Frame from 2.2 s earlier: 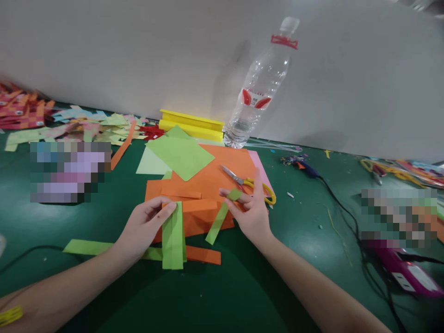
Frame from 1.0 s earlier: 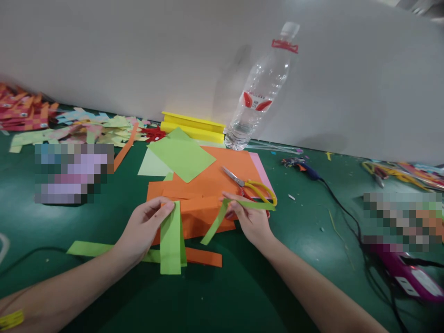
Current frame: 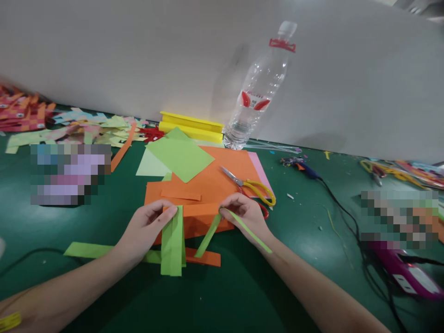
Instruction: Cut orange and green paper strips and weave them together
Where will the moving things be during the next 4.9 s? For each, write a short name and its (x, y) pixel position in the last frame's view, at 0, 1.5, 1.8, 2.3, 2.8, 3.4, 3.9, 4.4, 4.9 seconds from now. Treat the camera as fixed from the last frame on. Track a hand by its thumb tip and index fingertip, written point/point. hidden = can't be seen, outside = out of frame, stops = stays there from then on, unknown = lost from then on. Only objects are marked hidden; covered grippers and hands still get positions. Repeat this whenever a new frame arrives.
folded green paper strip: (218, 220) (225, 241) (225, 242) (225, 242) (223, 244) stops
right hand: (220, 211)/(225, 208) (230, 212)/(221, 208) (229, 211)/(222, 209) (230, 212)/(222, 209) (229, 213)/(221, 208) (229, 212)/(220, 209) (229, 212)/(219, 209) (230, 212)/(220, 209) (232, 215)/(219, 213)

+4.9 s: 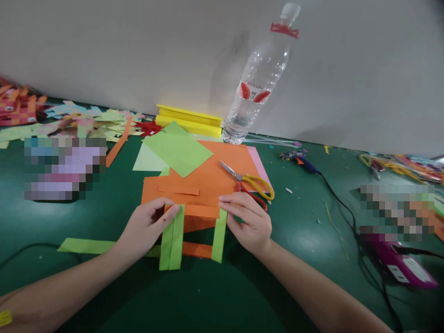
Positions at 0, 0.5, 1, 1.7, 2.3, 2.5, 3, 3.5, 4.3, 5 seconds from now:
folded green paper strip: (219, 236) (217, 239) (218, 242) (227, 242) (221, 232) (211, 227) (202, 235) (197, 238) (183, 237) (185, 234)
left hand: (178, 208)/(175, 218) (182, 211)/(176, 222) (180, 210)/(173, 223) (180, 206)/(173, 220) (173, 198)/(170, 210) (171, 196)/(169, 208) (180, 205)/(177, 218) (182, 213)/(181, 224) (174, 204)/(170, 217) (176, 205)/(177, 212)
right hand: (230, 209)/(217, 207) (228, 210)/(214, 206) (227, 210)/(213, 206) (222, 213)/(218, 196) (223, 211)/(207, 194) (213, 211)/(200, 216) (202, 226)/(196, 239) (198, 234)/(203, 253) (190, 210)/(179, 214) (182, 218)/(177, 207)

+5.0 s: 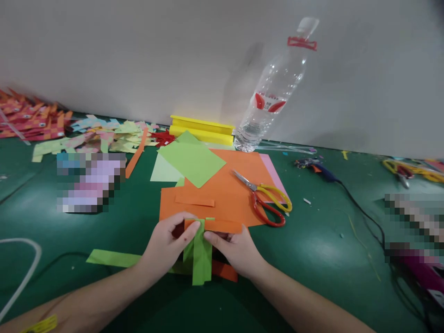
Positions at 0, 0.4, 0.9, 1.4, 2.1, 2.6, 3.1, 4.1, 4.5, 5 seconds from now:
folded green paper strip: (207, 253) (205, 258) (205, 259) (204, 259) (206, 259) (206, 259) (214, 250) (219, 242) stops
orange and green paper weave: (199, 243) (196, 245) (195, 248) (194, 252) (196, 250) (196, 249) (204, 242) (209, 233) (210, 234) (212, 231)
folded orange paper strip: (195, 201) (195, 201) (195, 201) (195, 201) (195, 201) (195, 201) (196, 202) (177, 189) (169, 188) (185, 202)
left hand: (197, 222)/(197, 229) (200, 223)/(205, 225) (199, 224)/(203, 224) (204, 230)/(206, 233) (204, 233)/(200, 227) (204, 233)/(201, 227) (185, 205)/(187, 193) (175, 197)/(172, 194) (165, 194)/(159, 185) (184, 211)/(194, 202)
right hand: (204, 236)/(198, 224) (201, 242)/(200, 246) (210, 229)/(207, 226) (210, 230)/(207, 227) (212, 227)/(209, 226) (214, 225)/(212, 222) (220, 221)/(218, 223) (228, 212)/(228, 214) (229, 212)/(229, 214) (232, 209)/(231, 211)

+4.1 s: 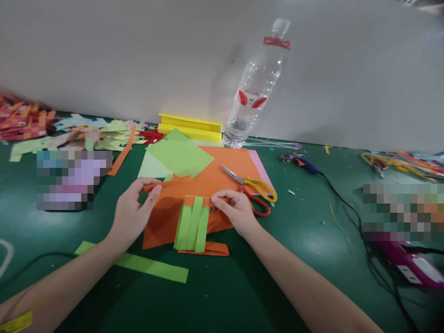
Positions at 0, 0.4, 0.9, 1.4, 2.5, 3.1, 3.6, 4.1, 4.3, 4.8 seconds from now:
folded green paper strip: (203, 228) (203, 229) (206, 227) (207, 226) (209, 229) (209, 227) (210, 227) (211, 220) (210, 221) (207, 221)
orange and green paper weave: (194, 221) (194, 222) (196, 219) (197, 218) (199, 222) (199, 219) (200, 220) (200, 213) (200, 214) (198, 216)
folded orange paper strip: (165, 183) (156, 182) (174, 196) (174, 200) (172, 201) (172, 193) (177, 202) (176, 219) (179, 219) (179, 214)
left hand: (160, 187)/(158, 186) (150, 184)/(143, 177) (170, 203)/(181, 194) (170, 202)/(174, 200) (174, 200)/(174, 202) (167, 192)/(166, 196) (171, 196)/(172, 197) (176, 208)/(175, 220) (179, 210)/(169, 229) (178, 203)/(177, 218)
right hand: (211, 200)/(212, 202) (212, 199)/(213, 202) (216, 197)/(215, 200) (218, 195)/(217, 200) (215, 197)/(216, 201) (217, 197)/(217, 201) (216, 197)/(216, 201) (219, 193)/(217, 197) (217, 194)/(216, 198) (214, 196)/(211, 200)

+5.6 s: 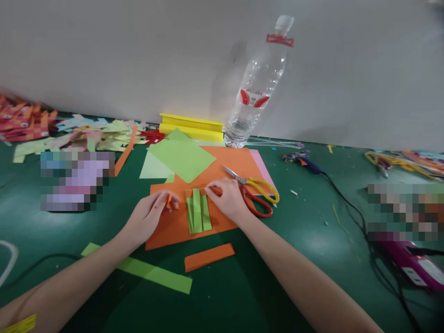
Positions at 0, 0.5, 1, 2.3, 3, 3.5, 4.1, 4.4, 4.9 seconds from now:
folded orange paper strip: (170, 201) (175, 211) (183, 231) (170, 231) (170, 216) (176, 209) (176, 204) stops
left hand: (168, 192)/(177, 204) (179, 222)/(191, 209) (190, 231)/(198, 215) (188, 222)/(193, 212) (180, 209)/(184, 192) (179, 209)/(185, 197) (178, 208)/(184, 197) stops
right hand: (207, 188)/(207, 191) (211, 186)/(210, 182) (199, 208)/(193, 196) (201, 210)/(196, 194) (200, 216)/(195, 198) (197, 217)/(192, 198) (192, 224)/(191, 209) (190, 232)/(188, 207) (188, 211)/(189, 207)

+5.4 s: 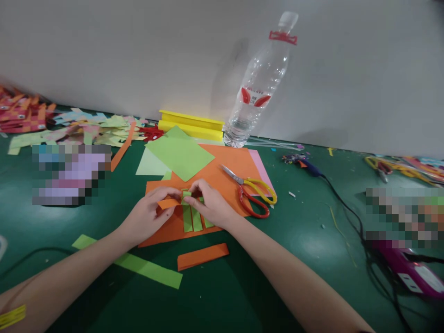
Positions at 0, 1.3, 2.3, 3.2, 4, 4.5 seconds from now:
folded orange paper strip: (170, 203) (190, 190) (201, 197) stops
left hand: (170, 206)/(179, 198) (177, 211)/(185, 200) (176, 215)/(177, 220) (187, 225)/(195, 212) (186, 224)/(194, 212) (187, 224)/(196, 207)
right hand: (185, 198)/(191, 196) (202, 184)/(188, 195) (210, 179)/(198, 190) (212, 181)/(215, 193) (215, 179)/(212, 184) (216, 178)/(211, 189)

